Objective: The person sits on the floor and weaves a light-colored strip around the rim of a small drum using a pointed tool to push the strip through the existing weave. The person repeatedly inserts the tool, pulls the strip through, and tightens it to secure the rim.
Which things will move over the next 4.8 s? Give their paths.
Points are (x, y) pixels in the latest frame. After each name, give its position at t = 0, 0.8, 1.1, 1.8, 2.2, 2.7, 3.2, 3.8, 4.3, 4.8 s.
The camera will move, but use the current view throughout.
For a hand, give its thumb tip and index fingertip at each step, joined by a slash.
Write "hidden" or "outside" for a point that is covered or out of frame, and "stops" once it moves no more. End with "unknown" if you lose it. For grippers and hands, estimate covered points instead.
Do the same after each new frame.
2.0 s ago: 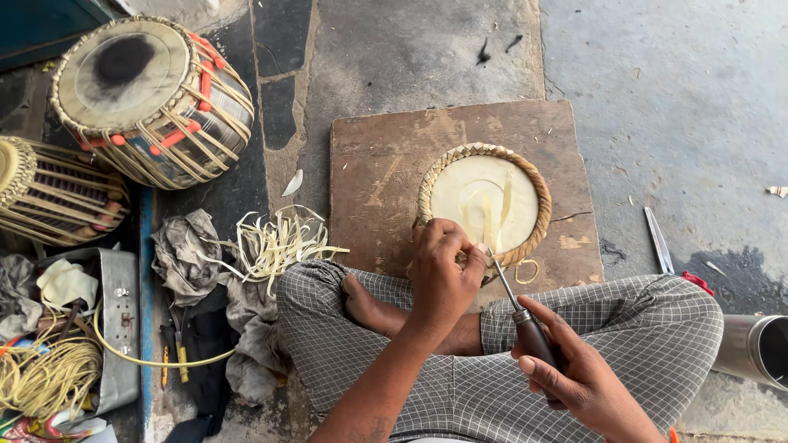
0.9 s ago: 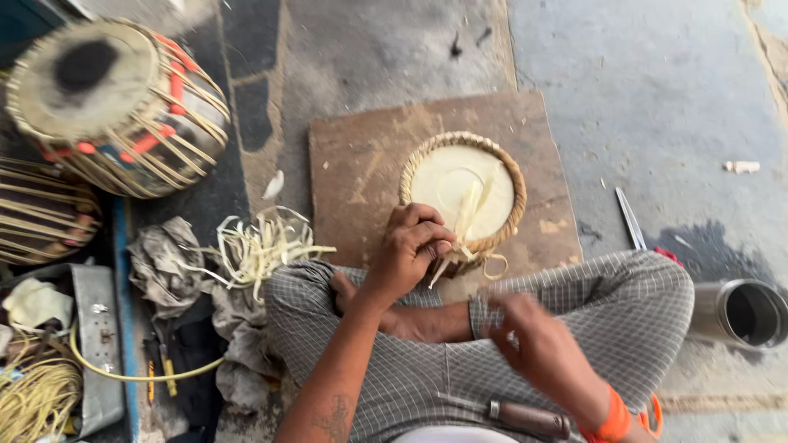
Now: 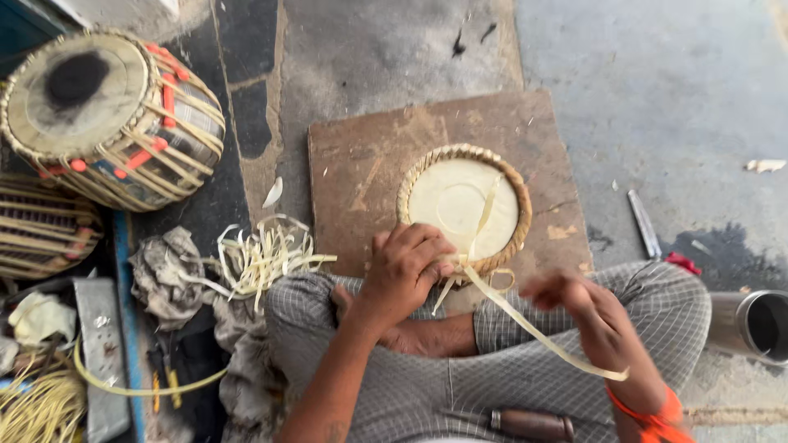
small drum with braided rim: (463, 209) (462, 215) (461, 206) (460, 211) (461, 211) (459, 214) (453, 212) (446, 210) stops
wooden-handled awl: (512, 421) (512, 421) (512, 421) (512, 421) (512, 421) (515, 438) (545, 335) (541, 309) (521, 319) (507, 321)
long pale hide strip: (536, 332) (580, 365) (553, 372) (562, 382) (538, 345) (551, 387) stops
short tapered hide strip: (484, 215) (505, 222) (474, 213) stops
left hand: (450, 268)/(450, 251) (481, 247)/(466, 239) (456, 251)/(458, 244) (453, 269)/(462, 258) (452, 262)/(463, 255) (464, 252)/(458, 243) (464, 253)/(463, 244) (465, 262)/(466, 247) (463, 252)/(460, 246) (460, 249)/(459, 243)
right hand: (572, 290)/(529, 296) (539, 314)/(535, 323) (520, 318)/(508, 322) (527, 332)/(518, 333) (539, 349)/(545, 308) outside/(519, 429) (547, 370)/(542, 309) (554, 325)/(537, 293) (524, 343)/(519, 301) (511, 339)/(503, 300)

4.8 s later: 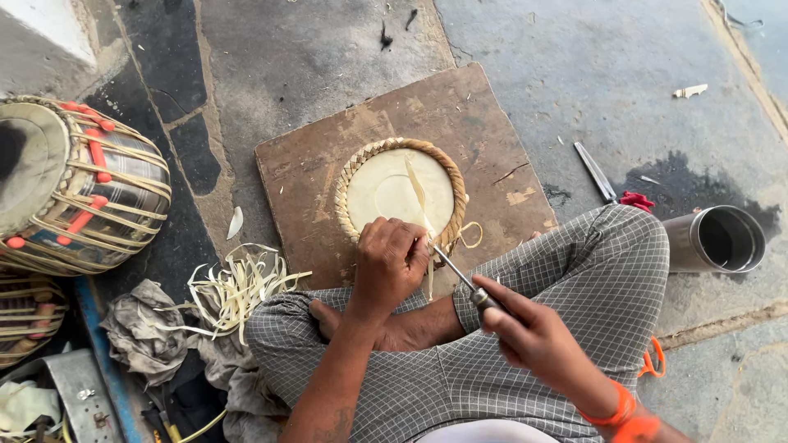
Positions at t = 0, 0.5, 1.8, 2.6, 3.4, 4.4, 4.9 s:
small drum with braided rim: (401, 201) (410, 210) stops
wooden-handled awl: (481, 298) (484, 309) (473, 309) (469, 309) (467, 308) (479, 317) (479, 317)
left hand: (422, 239)/(420, 234) (427, 244)/(424, 240) (431, 240)/(427, 238) (438, 241)/(445, 237) (434, 241)/(431, 237) (443, 238)/(439, 232) (442, 237)/(435, 232)
right hand: (489, 315)/(477, 279) (501, 308)/(469, 290) (470, 331)/(467, 291) (468, 333)/(464, 294) (467, 332)/(462, 294) (453, 247)/(454, 236) (448, 245)/(455, 234)

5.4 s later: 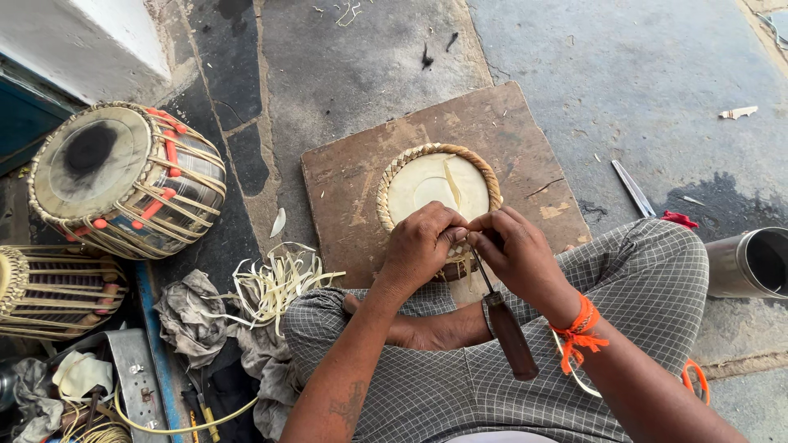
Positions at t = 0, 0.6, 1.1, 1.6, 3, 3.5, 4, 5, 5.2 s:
wooden-handled awl: (497, 309) (497, 309) (477, 310) (477, 309) (482, 311) stops
left hand: (464, 230)/(459, 226) (466, 234)/(463, 229) (463, 239)/(460, 234) (457, 246)/(452, 243) (456, 247)/(458, 238) (462, 241)/(457, 238) stops
right hand: (472, 240)/(474, 230) (498, 263)/(502, 245) (468, 318)/(470, 289) (465, 319)/(467, 288) (466, 321)/(474, 286) (467, 323)/(475, 284) (473, 326)/(483, 283) (470, 322)/(479, 287) (470, 324)/(479, 288)

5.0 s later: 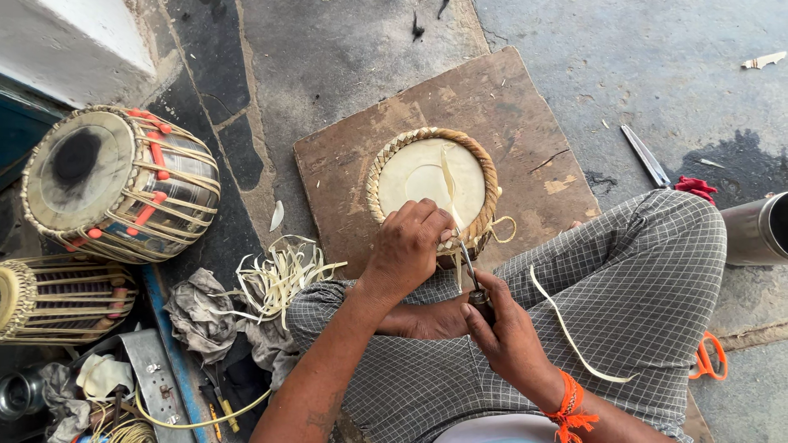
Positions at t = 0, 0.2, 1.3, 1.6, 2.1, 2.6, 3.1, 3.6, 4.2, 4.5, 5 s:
wooden-handled awl: (479, 298) (479, 297) (519, 288) (547, 380) (548, 390) stops
left hand: (446, 228)/(445, 227) (448, 232)/(442, 230) (429, 244)/(447, 233) (445, 247)/(447, 231) (446, 251)/(439, 228) (444, 249)/(444, 233) (441, 247)/(443, 232) (442, 244)/(444, 230) (447, 251)/(441, 233) (447, 245)/(442, 231) (461, 244)/(452, 232)
right hand: (465, 311)/(474, 273) (466, 312)/(474, 274) (535, 325)/(514, 277) (557, 405)/(540, 370) (472, 256)/(463, 237) (459, 251)/(457, 234) (452, 250)/(459, 240) (454, 245)/(460, 236) (476, 239)/(487, 236) (463, 247)/(469, 238) (469, 245)/(483, 244)

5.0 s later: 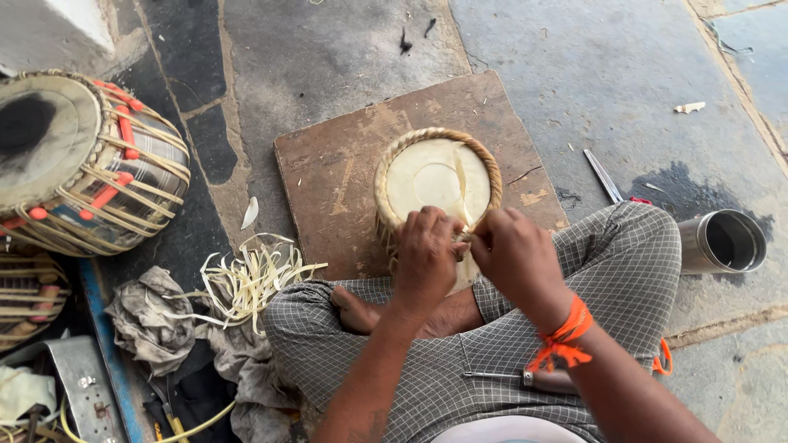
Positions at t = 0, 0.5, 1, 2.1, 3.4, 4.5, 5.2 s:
small drum with braided rim: (437, 190) (443, 208) (446, 211) (445, 214) (441, 190) (447, 195) (455, 199)
short tapered hide strip: (462, 191) (472, 201) (478, 207) (476, 213) (460, 192) stops
left hand: (465, 237)/(458, 225) (484, 255)/(480, 234) (491, 264)/(493, 244) (497, 265)/(495, 245) (476, 251)/(470, 230) (474, 257)/(472, 235) (475, 263)/(474, 242)
right hand: (473, 238)/(487, 237) (495, 255)/(511, 250) (514, 247)/(523, 244) (516, 251)/(524, 252) (492, 235)/(500, 249) (482, 234)/(493, 249) (525, 256)/(533, 273)

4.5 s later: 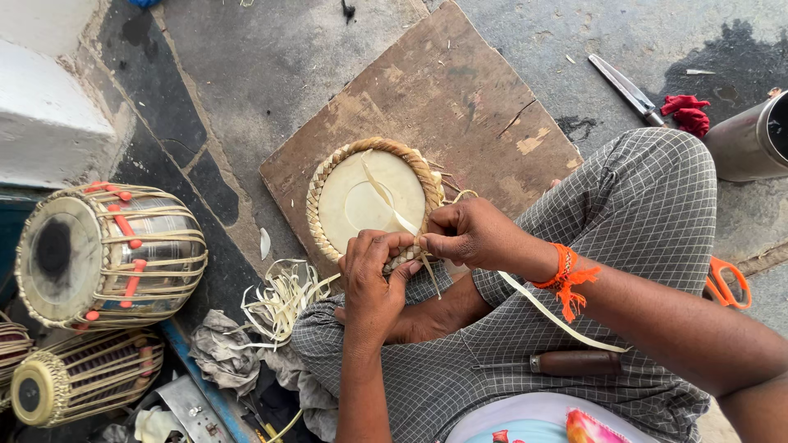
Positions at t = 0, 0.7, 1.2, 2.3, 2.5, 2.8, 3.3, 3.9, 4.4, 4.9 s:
wooden-handled awl: (554, 363) (554, 363) (549, 371) (419, 172) (401, 167) (373, 167) (313, 194) (361, 215) (401, 233) (589, 261)
left hand: (420, 266)/(411, 243) (423, 271)/(415, 250) (411, 273)/(394, 251) (424, 259)/(403, 252) (421, 254)/(401, 251) (425, 255)/(407, 250) (429, 256)/(408, 250) (419, 247)/(411, 243) (431, 246)/(411, 240) (433, 244)/(408, 232)
right hand: (419, 242)/(439, 252) (471, 256)/(490, 266) (573, 393)/(537, 355) (410, 93)/(407, 111) (379, 96)/(376, 83) (330, 119)/(344, 94) (249, 163)/(271, 160) (243, 237)/(263, 231) (369, 269)/(376, 255) (613, 308)/(573, 261)

